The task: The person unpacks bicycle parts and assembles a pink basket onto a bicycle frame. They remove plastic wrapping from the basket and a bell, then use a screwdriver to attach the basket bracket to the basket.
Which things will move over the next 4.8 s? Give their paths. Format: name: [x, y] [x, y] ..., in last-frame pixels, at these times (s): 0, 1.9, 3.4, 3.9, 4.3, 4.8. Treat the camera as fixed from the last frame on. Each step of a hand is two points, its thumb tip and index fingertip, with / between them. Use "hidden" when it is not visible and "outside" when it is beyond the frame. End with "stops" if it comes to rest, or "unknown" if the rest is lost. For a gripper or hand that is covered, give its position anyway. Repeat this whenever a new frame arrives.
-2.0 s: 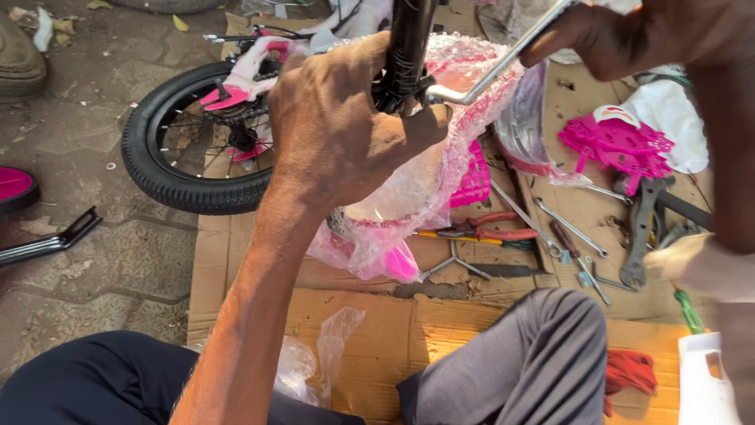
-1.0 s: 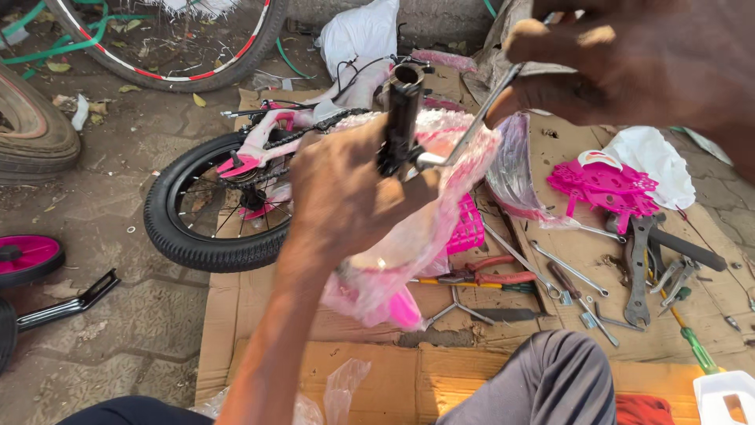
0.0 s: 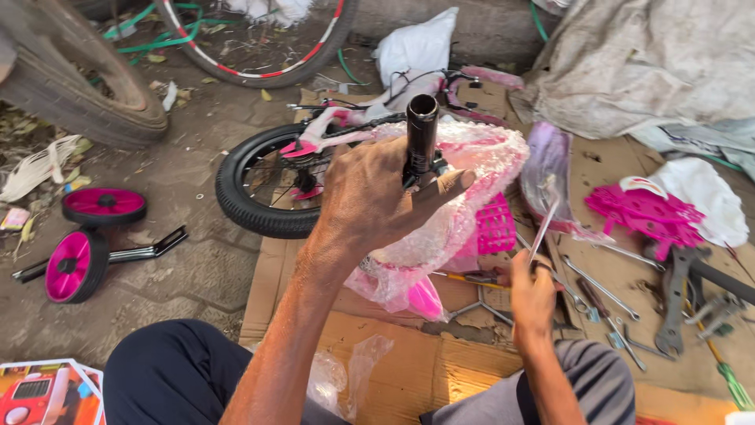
L-shaped socket wrench: [543, 233] [459, 278] stops
pink basket in clear plastic: [472, 242] [472, 242] [408, 186] [392, 236] [311, 258] [289, 264]
long wrapped pink mudguard: [547, 177] [547, 177] [547, 177] [547, 177] [547, 177] [528, 139]
left hand: [468, 183]/[414, 179] [149, 295]/[134, 277] [290, 209]/[292, 220] [350, 249]/[346, 242] [252, 259]/[252, 252] [236, 258]/[235, 250]
right hand: [518, 257]/[515, 260] [474, 306]/[477, 298] [391, 259]/[399, 227] [459, 220]/[470, 212] [532, 180]/[544, 163] [537, 181]/[536, 180]

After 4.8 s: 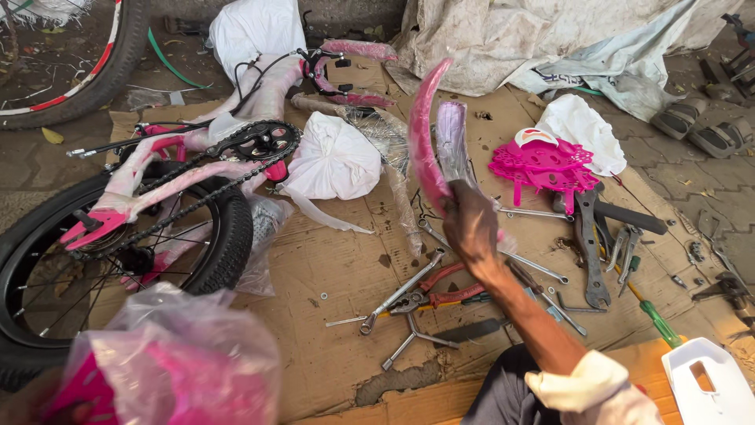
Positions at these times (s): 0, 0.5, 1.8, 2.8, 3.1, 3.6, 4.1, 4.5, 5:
pink basket in clear plastic: [177, 372] [171, 386] [144, 407] outside outside stops
long wrapped pink mudguard: [427, 159] [354, 250] [333, 282] stops
white woven parts sack: [333, 159] [333, 159] [312, 162] [367, 42] [396, 84] [422, 361] [336, 395] [305, 371] [304, 363]
pink bicycle frame with rear wheel: [147, 195] [147, 195] [147, 195] [147, 195] [149, 222] [134, 229] [84, 276] stops
left hand: [93, 390]/[90, 377] [84, 402]/[73, 383] [105, 406]/[92, 394] [65, 390]/[48, 412] [73, 362]/[115, 354] outside [265, 384]/[267, 367] [306, 393]/[298, 364] [284, 362]/[273, 332]
right hand: [446, 201]/[445, 198] [412, 217]/[422, 199] [338, 155]/[335, 127] outside/[438, 2] [486, 53]/[506, 35] [478, 305]/[477, 305] [371, 315]/[376, 304] [354, 349]/[349, 333] [319, 331]/[317, 320]

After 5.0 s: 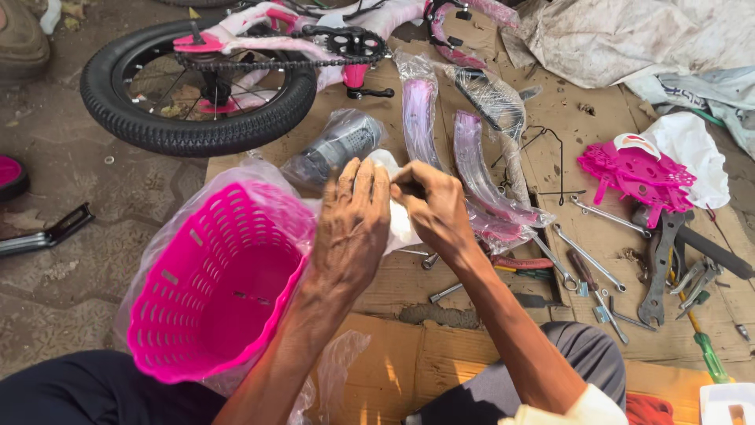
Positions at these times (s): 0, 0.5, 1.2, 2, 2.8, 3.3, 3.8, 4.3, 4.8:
white woven parts sack: [389, 201] [387, 225] [393, 217] [385, 204] [404, 175] [424, 183] [475, 137] [472, 183] [316, 23]
left hand: [368, 203]/[369, 172] [378, 223]/[377, 201] [320, 193]/[317, 174] [326, 227]/[320, 194] [328, 125]/[319, 150] [339, 93]/[336, 95] [356, 45]/[369, 50] [486, 179]/[483, 174] [331, 240]/[290, 182]
right hand: [400, 195]/[401, 187] [407, 233]/[397, 204] [470, 215]/[472, 214] [427, 283]/[452, 237] [518, 152]/[517, 136] [566, 131]/[554, 124] [688, 53]/[616, 71] [465, 189]/[490, 148] [382, 62]/[383, 10]

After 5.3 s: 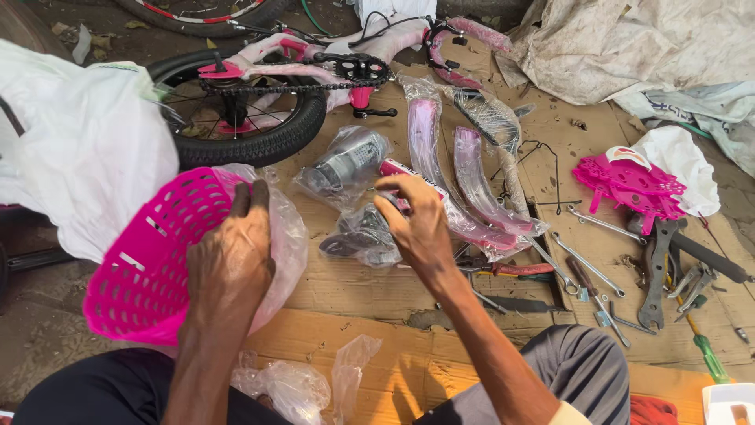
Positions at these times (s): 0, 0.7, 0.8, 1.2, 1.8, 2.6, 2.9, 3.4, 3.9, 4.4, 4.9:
pink basket in clear plastic: [183, 254] [166, 260] stops
pink bell in clear packet: hidden [407, 209] [407, 209] [407, 209] [415, 208] [454, 206] [455, 202] [455, 202] [455, 202] [458, 196] [452, 200]
clear bag of black brackets: [350, 242] [378, 223] [377, 225] [343, 265] [280, 304] stops
small clear bag of metal hardware: hidden [451, 227] [454, 237] [434, 291] [379, 242] [335, 234] [338, 228] [338, 228] hidden hidden hidden
clear plastic pedal bag: hidden [396, 232] [396, 232] [396, 232] [396, 232] [396, 232] [390, 220] [395, 245] [333, 253] stops
left hand: [262, 247]/[256, 182] [374, 253]/[379, 216] [364, 245]/[374, 220] [309, 241]/[308, 234] [367, 250]/[364, 252] [324, 239]/[311, 240] [339, 233]/[321, 212] [376, 237]/[374, 229] [330, 235]/[321, 243] [332, 233]/[325, 239] [320, 233]/[314, 237]
right hand: [372, 204]/[373, 186] [470, 207]/[470, 195] [474, 209]/[473, 198] [429, 253]/[424, 244] [405, 215]/[411, 207] [447, 215]/[449, 199] [411, 236]/[397, 224] [405, 215]/[400, 214] [424, 238]/[423, 232] [428, 223]/[415, 202] [399, 211]/[387, 195]

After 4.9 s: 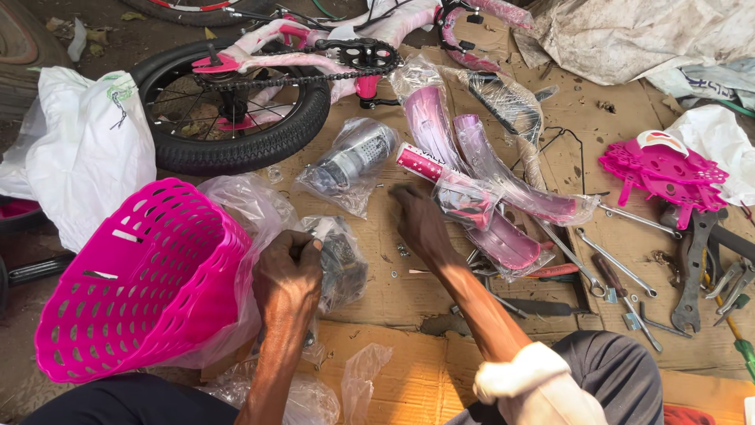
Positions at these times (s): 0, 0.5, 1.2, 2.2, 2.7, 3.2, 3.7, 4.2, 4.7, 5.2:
clear plastic pedal bag: [336, 262] [337, 261] [343, 268] [359, 246] [353, 244] [341, 258] [336, 245] [328, 255] [324, 238] [338, 240]
black bicycle pedal: hidden hidden hidden hidden hidden [380, 262] [369, 258] [361, 279] [412, 319] [396, 298]
black bicycle pedal: hidden hidden hidden hidden hidden hidden hidden hidden [332, 227] [334, 255]
left hand: [318, 241]/[313, 245] [325, 243]/[322, 242] [352, 255]/[349, 254] [312, 230]/[324, 241] [303, 226]/[340, 221] [293, 236]/[316, 233] [305, 233]/[329, 227] [302, 236]/[321, 230] [302, 233]/[305, 226] [287, 226]/[326, 216]
right hand: [404, 212]/[391, 195] [423, 237]/[403, 225] [356, 259]/[356, 259] [388, 220]/[385, 209] [379, 249]/[382, 230] [371, 279]/[375, 249] [369, 277]/[370, 243] [364, 292]/[354, 257] [412, 303]/[401, 289] [377, 248]/[376, 246]

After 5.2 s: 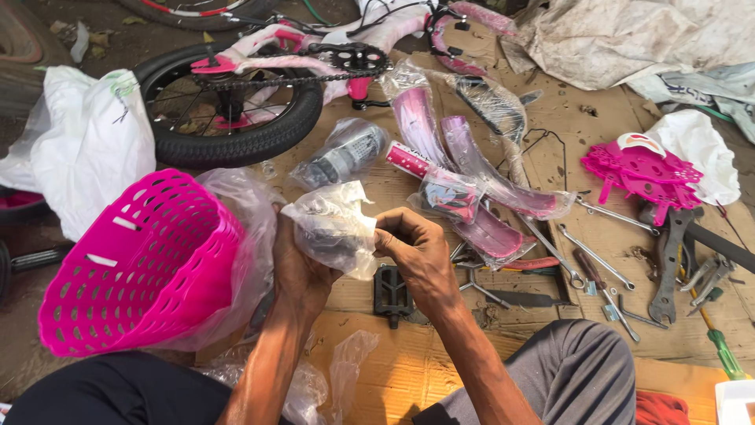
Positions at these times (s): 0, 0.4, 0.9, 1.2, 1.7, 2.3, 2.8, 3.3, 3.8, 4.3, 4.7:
clear plastic pedal bag: [334, 229] [339, 237] [316, 244] [332, 253] [327, 250] [333, 253] [341, 253] [339, 251] [326, 248] [313, 357] [305, 357]
black bicycle pedal: [330, 242] [359, 241] [494, 205] [653, 206] [634, 225] [635, 236] stops
silver combination spanner: [596, 256] [596, 256] [596, 256] [596, 256] [596, 256] [588, 221] [540, 244] [541, 252] stops
silver open-ended spanner: [616, 215] [616, 215] [616, 215] [616, 215] [616, 215] [616, 215] [616, 215] [644, 206] [609, 188] [571, 236] [571, 236]
left hand: [285, 216]/[323, 207] [308, 219]/[330, 215] [274, 213]/[292, 221] [295, 208]/[309, 230] [294, 212]/[312, 222] [301, 218]/[314, 232] [309, 215]/[321, 233] [298, 208]/[315, 229] [295, 202]/[303, 227] [356, 304]/[339, 287] [351, 329]/[338, 302]
right hand: [371, 234]/[370, 233] [376, 242]/[383, 225] [506, 220]/[505, 210] [640, 217]/[647, 212] [617, 241]/[622, 235] [585, 248]/[588, 242] [561, 205]/[562, 212] [600, 215]/[604, 204] [617, 198]/[607, 193] [499, 268]/[487, 229] [392, 329]/[383, 260]

